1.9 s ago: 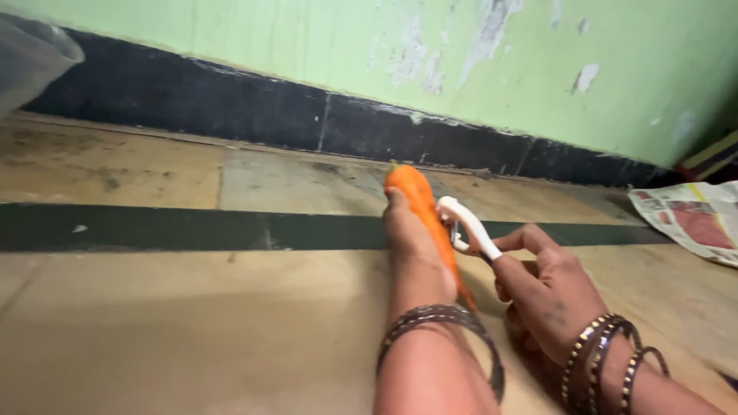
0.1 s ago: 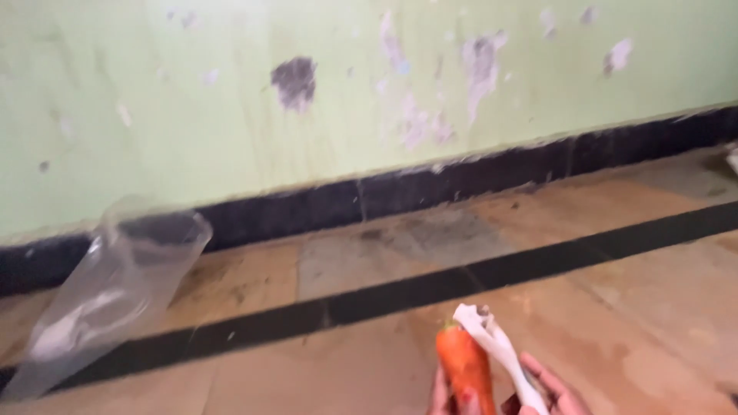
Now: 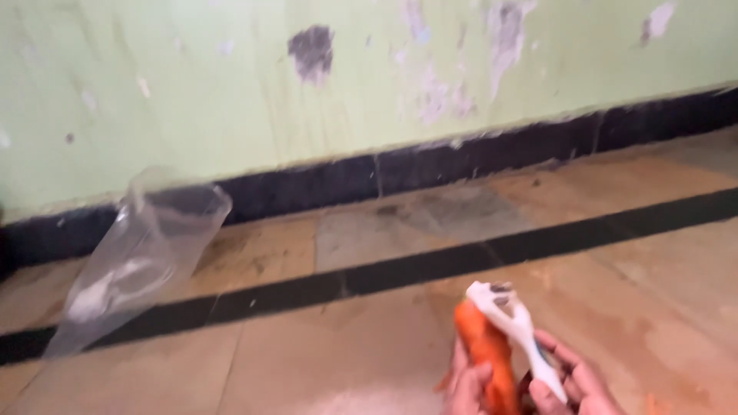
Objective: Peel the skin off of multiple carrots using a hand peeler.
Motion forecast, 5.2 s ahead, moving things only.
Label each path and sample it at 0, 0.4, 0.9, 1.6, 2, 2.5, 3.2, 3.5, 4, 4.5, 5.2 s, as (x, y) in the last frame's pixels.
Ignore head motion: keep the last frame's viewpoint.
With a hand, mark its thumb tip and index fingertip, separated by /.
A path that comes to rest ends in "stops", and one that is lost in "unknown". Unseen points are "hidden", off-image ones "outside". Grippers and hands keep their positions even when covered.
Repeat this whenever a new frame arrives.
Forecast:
orange carrot with a green stub: (490, 352) (485, 328) (457, 325) (488, 326) (453, 334) (489, 334) (500, 343) (501, 340) (456, 336) (474, 340) (459, 336)
white and teal hand peeler: (528, 344) (532, 324) (539, 326) (552, 329) (575, 347) (554, 324) (568, 323) (561, 322) (545, 326) (539, 329) (550, 338)
left hand: (473, 378)/(462, 328) (481, 324)/(460, 280) (462, 330)/(421, 289) (492, 331)/(443, 288) (429, 317)/(422, 286) (464, 310)/(464, 284) (469, 310)/(484, 291) (490, 312)/(477, 298) (415, 312)/(438, 283) (433, 308)/(453, 293) (420, 313)/(436, 285)
right hand: (530, 372)/(536, 331) (538, 357)/(543, 313) unknown

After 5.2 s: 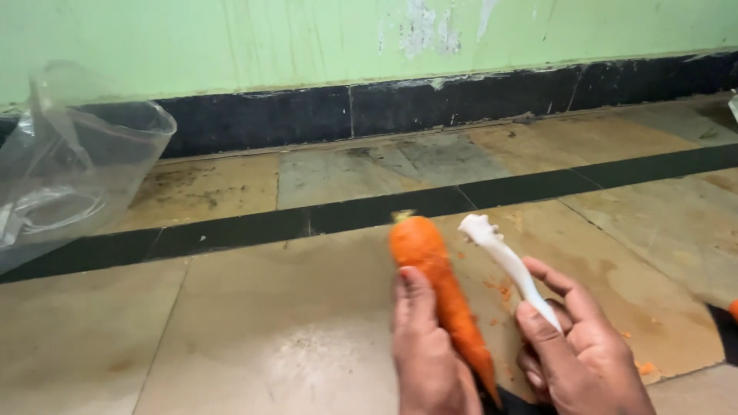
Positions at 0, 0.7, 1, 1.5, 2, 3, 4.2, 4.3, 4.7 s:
orange carrot with a green stub: (443, 294) (439, 287) (463, 277) (448, 284) (439, 287) (483, 282) (492, 288) (481, 285) (397, 288)
white and teal hand peeler: (530, 295) (523, 297) (541, 288) (529, 304) (534, 319) (572, 295) (558, 294) (546, 298) (503, 339)
left hand: (402, 270)/(418, 243) (417, 266)/(415, 255) (462, 271)/(438, 254) (464, 269)/(424, 252) (419, 264)/(407, 252) (479, 271)/(455, 255) (455, 271)/(478, 258) (453, 269)/(466, 253) (365, 278)/(381, 255)
right hand: (515, 318)/(519, 275) (527, 321)/(524, 294) (552, 301)/(539, 280) (539, 318)/(534, 300) (533, 343)/(528, 305) (562, 318)/(573, 293) (560, 313)/(568, 294) (554, 319)/(559, 296) (518, 350)/(517, 320)

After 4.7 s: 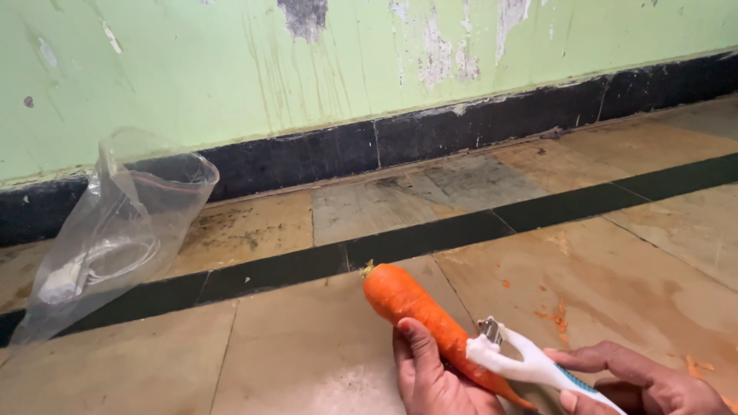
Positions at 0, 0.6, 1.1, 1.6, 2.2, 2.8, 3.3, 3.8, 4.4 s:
orange carrot with a green stub: (436, 329) (547, 329) (465, 329) (541, 336) (526, 339) (513, 334) (494, 330) (526, 342) (490, 331)
white and teal hand peeler: (553, 376) (612, 320) (570, 365) (626, 331) (614, 330) (603, 335) (584, 339) (595, 330) (570, 330)
left hand: (402, 320)/(416, 293) (501, 311)/(534, 299) (436, 307)/(448, 278) (501, 313)/(521, 298) (501, 312)/(498, 303) (491, 310)/(488, 299) (467, 306)/(484, 287) (504, 307)/(504, 286) (463, 308)/(477, 285)
right hand: (572, 388)/(566, 354) (615, 333)/(609, 309) (589, 387)/(572, 352) (607, 356)/(607, 315) (591, 348)/(603, 312) (586, 345)/(591, 313) (583, 340)/(582, 325) (591, 333)/(579, 311) (580, 343)/(565, 322)

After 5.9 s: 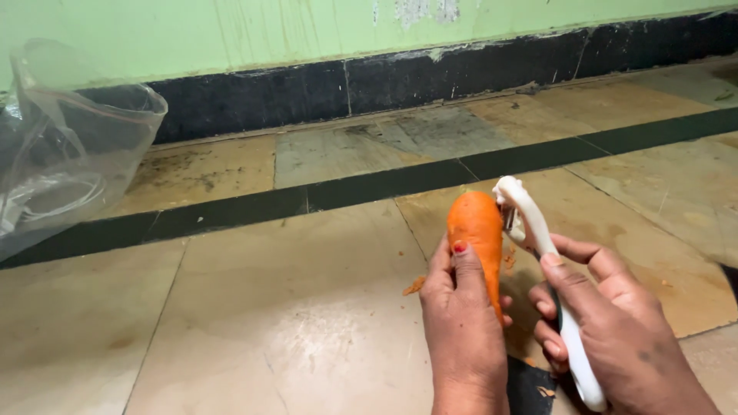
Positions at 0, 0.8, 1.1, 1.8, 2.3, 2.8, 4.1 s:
orange carrot with a green stub: (483, 263) (437, 263) (496, 266) (449, 251) (490, 255) (449, 239) (494, 259)
white and teal hand peeler: (553, 271) (524, 310) (566, 272) (534, 287) (570, 272) (550, 269) (549, 278)
left hand: (462, 246)/(469, 221) (420, 247)/(426, 221) (482, 243)/(478, 228) (429, 233)/(447, 238) (484, 232)/(489, 240) (428, 228)/(453, 221) (447, 242)/(428, 236)
right hand: (550, 265)/(545, 252) (520, 332)/(516, 285) (538, 277)/(552, 251) (526, 302)/(533, 262) (553, 258)/(567, 246) (528, 284)/(534, 250) (517, 294)/(522, 251)

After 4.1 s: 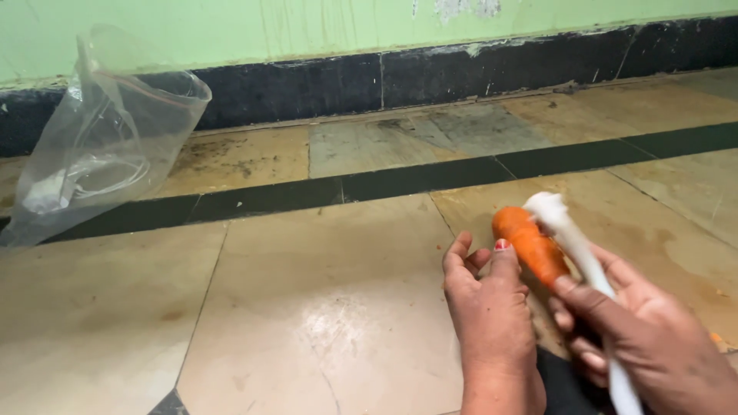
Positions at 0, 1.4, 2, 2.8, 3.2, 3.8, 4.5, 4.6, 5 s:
orange carrot with a green stub: (542, 259) (484, 250) (522, 250) (548, 257) (526, 258) (549, 267) (555, 254) (545, 257) (532, 257)
white and teal hand peeler: (598, 282) (572, 280) (595, 255) (623, 254) (598, 255) (620, 249) (620, 282) (601, 283) (598, 278)
left hand: (497, 239)/(472, 232) (471, 226)/(461, 225) (502, 234)/(506, 226) (548, 239)/(505, 219) (499, 227)/(502, 213) (522, 238)/(518, 223) (546, 246)/(500, 207) (544, 246)/(494, 210) (522, 238)/(488, 212)
right hand: (564, 297)/(568, 253) (594, 288)/(576, 281) (609, 258)/(574, 246) (628, 246)/(603, 226) (599, 258)/(588, 229) (604, 261)/(609, 232) (585, 265)/(606, 259) (591, 268)/(600, 262) (583, 280)/(591, 265)

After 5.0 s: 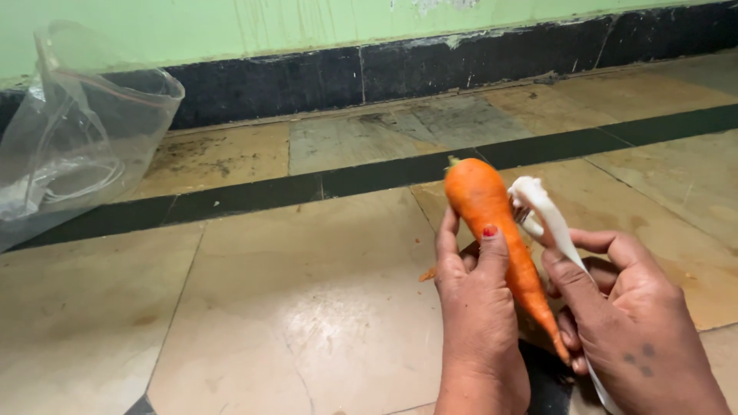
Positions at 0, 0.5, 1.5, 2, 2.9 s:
orange carrot with a green stub: (504, 244) (530, 250) (537, 229) (610, 218) (664, 244)
white and teal hand peeler: (571, 263) (601, 257) (594, 244) (675, 256) (725, 246)
left hand: (492, 226)/(462, 202) (530, 238)/(499, 192) (535, 226)/(499, 188) (552, 259)/(528, 193) (496, 246)/(450, 226)
right hand: (555, 266)/(565, 250) (587, 241)/(606, 241) (583, 233)/(580, 224) (609, 230)/(623, 217) (670, 227)/(697, 202)

